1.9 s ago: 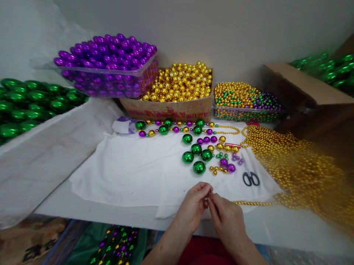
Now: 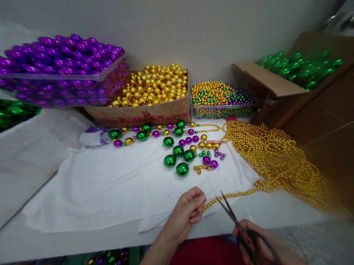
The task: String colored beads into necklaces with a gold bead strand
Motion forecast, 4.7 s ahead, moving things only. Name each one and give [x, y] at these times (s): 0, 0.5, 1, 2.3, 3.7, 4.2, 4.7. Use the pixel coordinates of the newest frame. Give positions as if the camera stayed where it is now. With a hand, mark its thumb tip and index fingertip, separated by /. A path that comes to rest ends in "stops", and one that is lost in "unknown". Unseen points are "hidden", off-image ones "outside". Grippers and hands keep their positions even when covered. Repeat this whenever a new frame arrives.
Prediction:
black-handled scissors: [237, 184] [239, 221] [237, 220] [237, 161] [240, 167] stops
left hand: [207, 197]/[203, 202] [207, 201]/[203, 205] [207, 202]/[202, 206] [222, 220]/[218, 224] [217, 195]/[214, 200] [219, 206]/[216, 211] [221, 202]/[217, 206]

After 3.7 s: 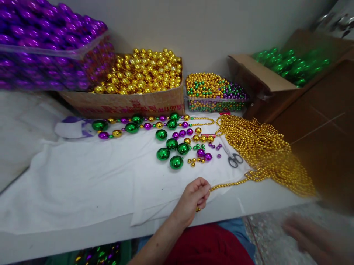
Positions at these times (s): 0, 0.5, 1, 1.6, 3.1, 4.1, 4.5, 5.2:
gold bead strand: [224, 185] [215, 191] [217, 189] [211, 194] [206, 202] [207, 197] [211, 193] [206, 194]
left hand: [212, 186]/[208, 191] [214, 197]/[210, 202] [215, 193]/[211, 197] [207, 184]/[214, 193] [205, 186]/[201, 188] [207, 189]/[203, 192] [205, 186]/[203, 190] [200, 184]/[203, 188]
right hand: [264, 223]/[268, 227] [217, 191]/[218, 193] [222, 192]/[223, 197] [210, 202]/[208, 208] [209, 185]/[207, 181] [205, 189]/[208, 194] [209, 190]/[204, 191] [207, 186]/[206, 190]

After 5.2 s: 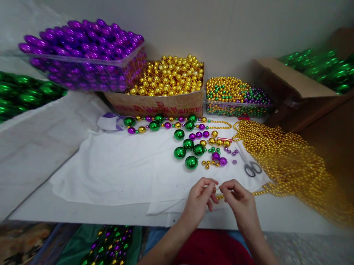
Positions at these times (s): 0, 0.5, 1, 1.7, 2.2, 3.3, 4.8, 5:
gold bead strand: [221, 197] [226, 194] [226, 195] [232, 193] stops
thin white thread: [218, 187] [225, 186] [225, 190] [231, 188] [225, 184] [232, 188] [228, 187] [227, 187]
left hand: [215, 185]/[217, 189] [222, 194]/[221, 185] [218, 193]/[217, 175] [219, 197]/[224, 193] [221, 196]/[220, 202] [224, 199]/[221, 207] [221, 196]/[219, 204] [222, 197]/[220, 204]
right hand: [222, 188]/[221, 192] [234, 178]/[233, 181] [234, 181]/[233, 185] [239, 185]/[238, 189] [241, 191]/[236, 186] [241, 181]/[240, 184] [241, 179]/[235, 179] [236, 180]/[234, 180]

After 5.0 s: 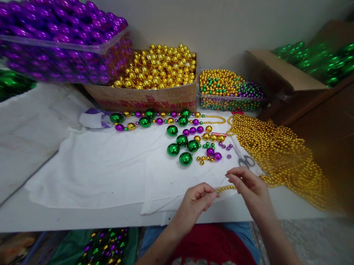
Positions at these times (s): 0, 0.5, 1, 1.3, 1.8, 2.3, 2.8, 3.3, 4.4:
gold bead strand: [227, 188] [227, 188] [227, 189] [221, 192] [225, 190] [222, 191] [217, 194] [220, 192] [227, 190]
thin white thread: [222, 183] [227, 181] [228, 184] [219, 189] [225, 187] [221, 187] [211, 178] hidden hidden
left hand: [217, 194]/[215, 200] [217, 195]/[215, 202] [216, 197]/[214, 204] [215, 192]/[212, 198] [216, 196]/[212, 203] [212, 201]/[208, 207] [203, 194]/[201, 200] [191, 189]/[193, 192] [199, 198]/[200, 202]
right hand: [231, 176]/[229, 176] [241, 173]/[241, 176] [252, 166]/[251, 170] [229, 187]/[224, 170] [237, 183]/[233, 185] [231, 179]/[229, 182] [224, 168]/[219, 165] [194, 200]/[189, 202] [203, 204]/[205, 202]

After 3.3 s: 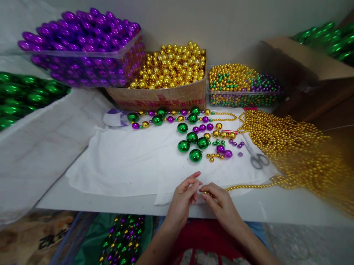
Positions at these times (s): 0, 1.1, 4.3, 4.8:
gold bead strand: [230, 188] [237, 187] [268, 203] [241, 224]
left hand: [200, 183]/[202, 186] [208, 193]/[209, 196] [185, 187]/[185, 194] [175, 208]/[179, 211]
right hand: [203, 194]/[199, 196] [212, 199]/[215, 197] unknown

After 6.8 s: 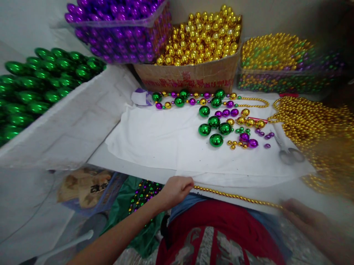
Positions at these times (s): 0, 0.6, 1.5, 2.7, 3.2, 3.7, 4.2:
left hand: [190, 188]/[191, 191] [194, 182]/[190, 188] [194, 182]/[191, 187] [190, 188]/[190, 192] [189, 188]/[190, 192] [191, 187]/[190, 191] [195, 183]/[190, 188]

